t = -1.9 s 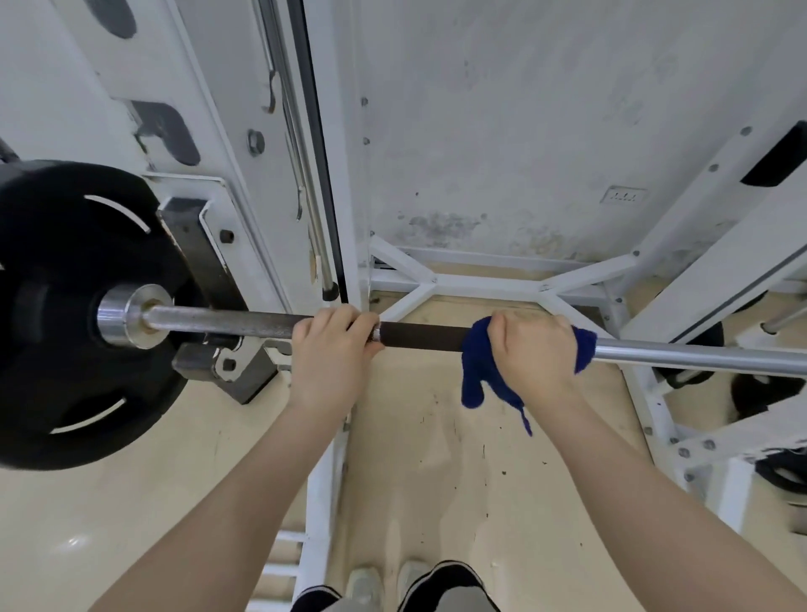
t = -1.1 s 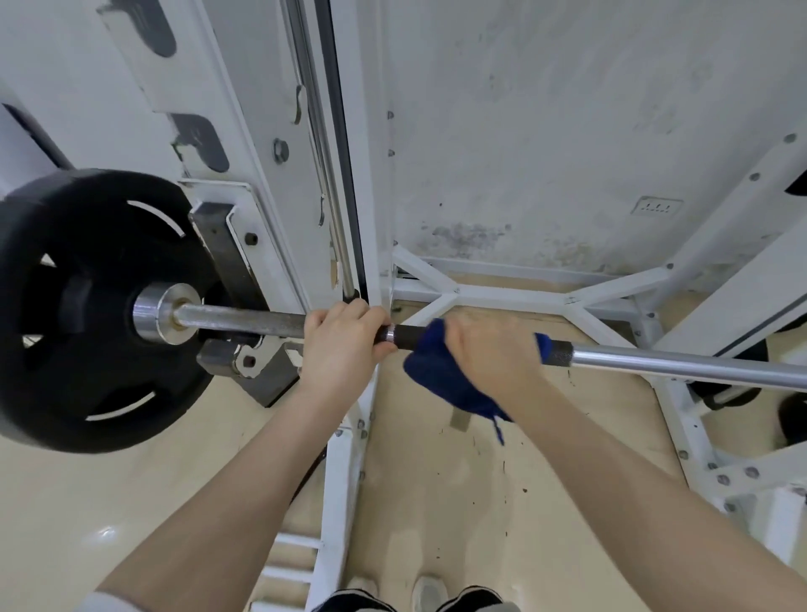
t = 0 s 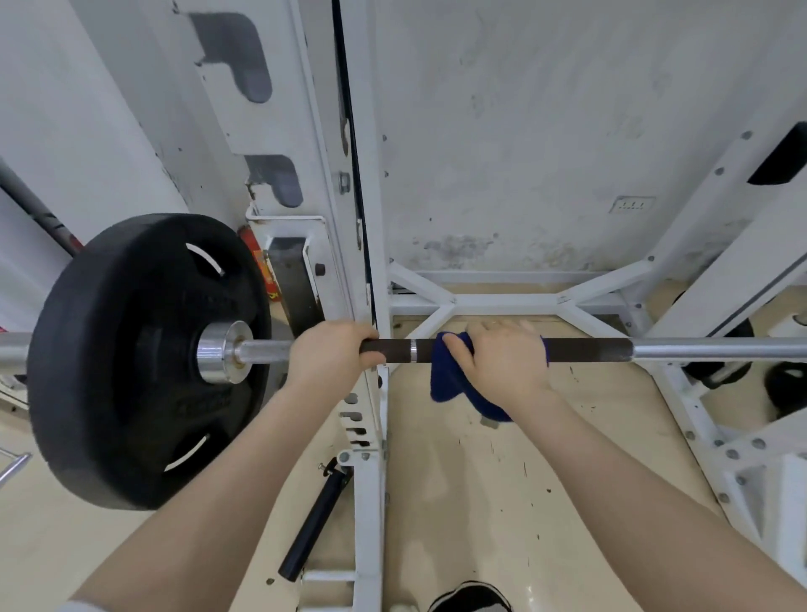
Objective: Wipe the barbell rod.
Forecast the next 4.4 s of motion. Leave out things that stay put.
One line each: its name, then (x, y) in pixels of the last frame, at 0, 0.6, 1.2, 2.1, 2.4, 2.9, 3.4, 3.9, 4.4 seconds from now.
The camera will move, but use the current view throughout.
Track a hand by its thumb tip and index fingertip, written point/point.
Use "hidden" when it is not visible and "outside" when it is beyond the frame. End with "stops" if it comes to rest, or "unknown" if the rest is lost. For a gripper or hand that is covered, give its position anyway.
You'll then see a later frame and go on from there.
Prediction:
blue towel: (464, 374) (438, 367) (474, 367) (575, 355) (571, 372) (582, 370) (531, 370) (453, 371) (507, 368)
left hand: (381, 345)/(377, 338) (385, 343)/(378, 338) (384, 344)/(375, 341) (472, 345)/(472, 326) (468, 344)/(471, 336) (469, 345)/(471, 333) (433, 338)/(438, 317) (383, 347)/(387, 332) (381, 346)/(385, 334)
right hand: (450, 330)/(475, 344) (416, 374)/(432, 345) (447, 327)/(450, 335) (557, 356)/(564, 339) (594, 318)/(596, 315) (588, 347)/(596, 327) (542, 346)/(550, 327) (469, 328)/(474, 323) (522, 315)/(532, 323)

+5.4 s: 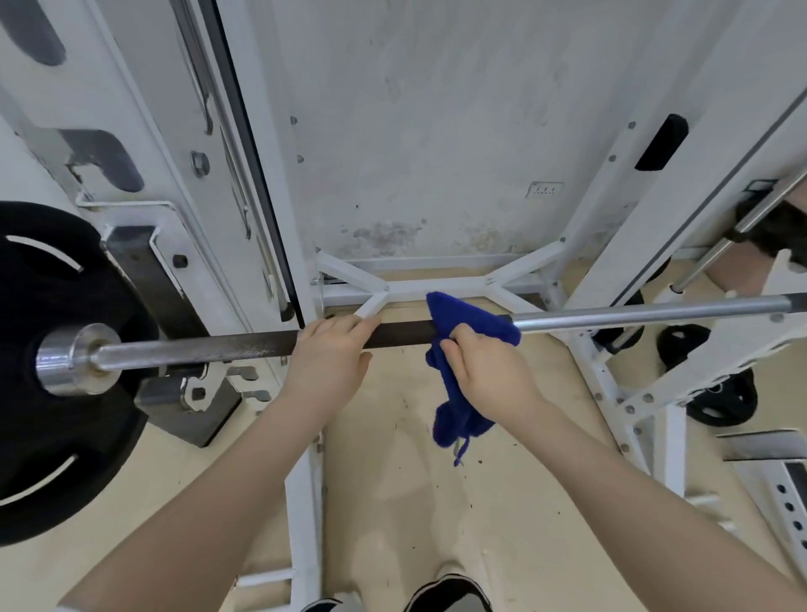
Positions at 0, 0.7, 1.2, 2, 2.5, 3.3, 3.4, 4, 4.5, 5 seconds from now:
blue towel: (462, 353) (444, 345) (413, 347) (337, 358) (305, 369) (446, 353) (437, 356) (424, 364) (385, 357) (468, 420)
left hand: (357, 369)/(370, 330) (356, 345)/(373, 315) (355, 341)/(381, 311) (315, 337)/(322, 320) (284, 341)/(311, 316) (292, 342)/(313, 320) (314, 343)/(324, 320) (354, 333)/(367, 313) (354, 332)/(366, 313) (438, 346)/(451, 326)
right hand: (444, 337)/(454, 351) (471, 348)/(456, 324) (438, 353)/(438, 330) (349, 360)/(337, 339) (314, 361)/(309, 341) (449, 355)/(450, 334) (424, 356)/(428, 335) (464, 350)/(460, 334) (405, 359)/(393, 337) (492, 378)/(470, 379)

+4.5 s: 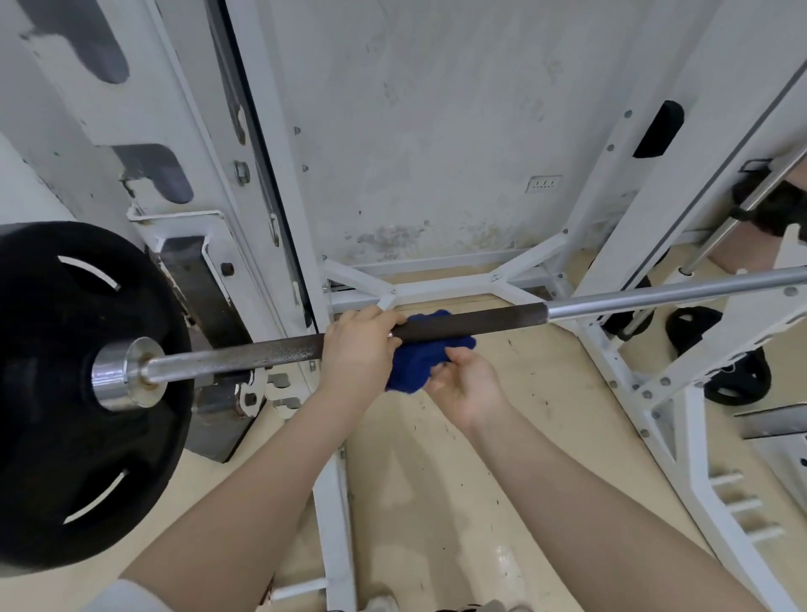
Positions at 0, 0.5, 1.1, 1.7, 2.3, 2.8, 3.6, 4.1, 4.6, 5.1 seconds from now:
blue towel: (422, 353) (512, 409) outside outside outside outside outside outside outside outside
left hand: (394, 329)/(402, 310) (481, 337)/(489, 317) outside outside (779, 290)/(775, 281) (784, 284)/(776, 283) outside outside outside outside/(800, 245)
right hand: (442, 353)/(429, 333) (532, 366)/(509, 369) outside outside (803, 258)/(781, 258) (802, 247)/(787, 260) outside outside outside outside

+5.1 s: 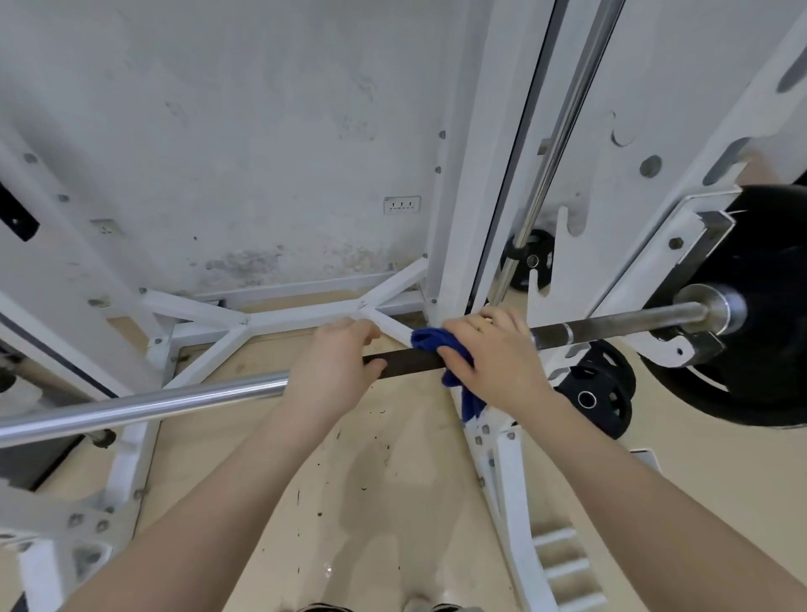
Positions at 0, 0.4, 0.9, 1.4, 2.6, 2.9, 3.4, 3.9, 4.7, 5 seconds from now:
blue towel: (456, 360) (387, 378) (462, 364) (456, 368) (502, 350) (524, 348) (496, 380) (506, 363) (511, 359) (474, 375)
left hand: (380, 351)/(377, 325) (363, 364)/(351, 358) (363, 368)/(350, 358) (361, 366)/(349, 359) (400, 358)/(401, 344) (402, 352)/(404, 341) (401, 353)/(406, 340) (400, 358)/(403, 344) (403, 358)/(408, 352) (404, 358)/(405, 353)
right hand: (440, 344)/(446, 338) (374, 341)/(390, 358) (456, 326)/(468, 342) (446, 318)/(456, 328) (443, 327)/(452, 342) (518, 315)/(519, 320) (492, 387)/(504, 396) (482, 362)/(501, 347) (519, 357)/(522, 343) (485, 362)/(479, 354)

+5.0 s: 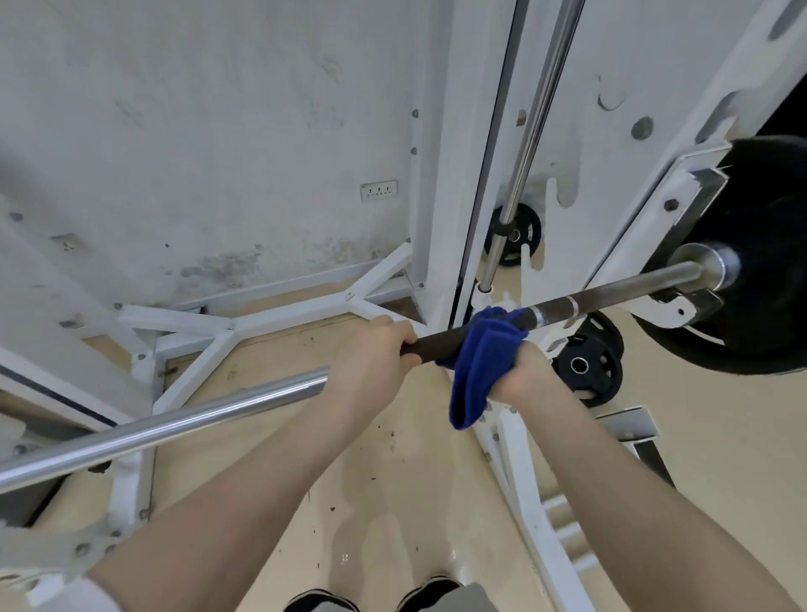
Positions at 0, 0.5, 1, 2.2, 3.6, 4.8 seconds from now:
blue towel: (484, 357) (448, 378) (456, 368) (478, 357) (431, 365) (342, 531)
left hand: (416, 349)/(415, 343) (371, 359)/(371, 359) (367, 357)/(372, 350) (446, 339)/(451, 312) (366, 375)/(372, 360) (323, 515)/(326, 487)
right hand: (493, 343)/(487, 335) (456, 337)/(446, 340) (457, 351)/(456, 345) (481, 330)/(470, 332) (452, 344)/(441, 342) (324, 491)/(318, 490)

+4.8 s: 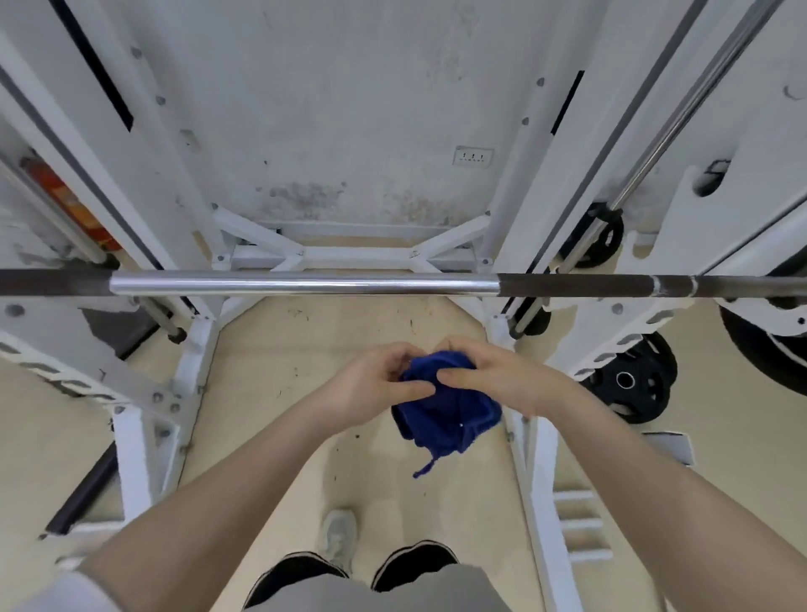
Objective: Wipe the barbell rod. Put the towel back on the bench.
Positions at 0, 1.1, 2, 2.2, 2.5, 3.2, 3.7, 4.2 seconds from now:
blue towel: (445, 406) outside outside outside outside outside outside outside
left hand: (435, 387)/(436, 370) outside outside outside outside outside outside outside
right hand: (435, 372)/(428, 371) (260, 594)/(264, 597) outside outside outside outside outside outside

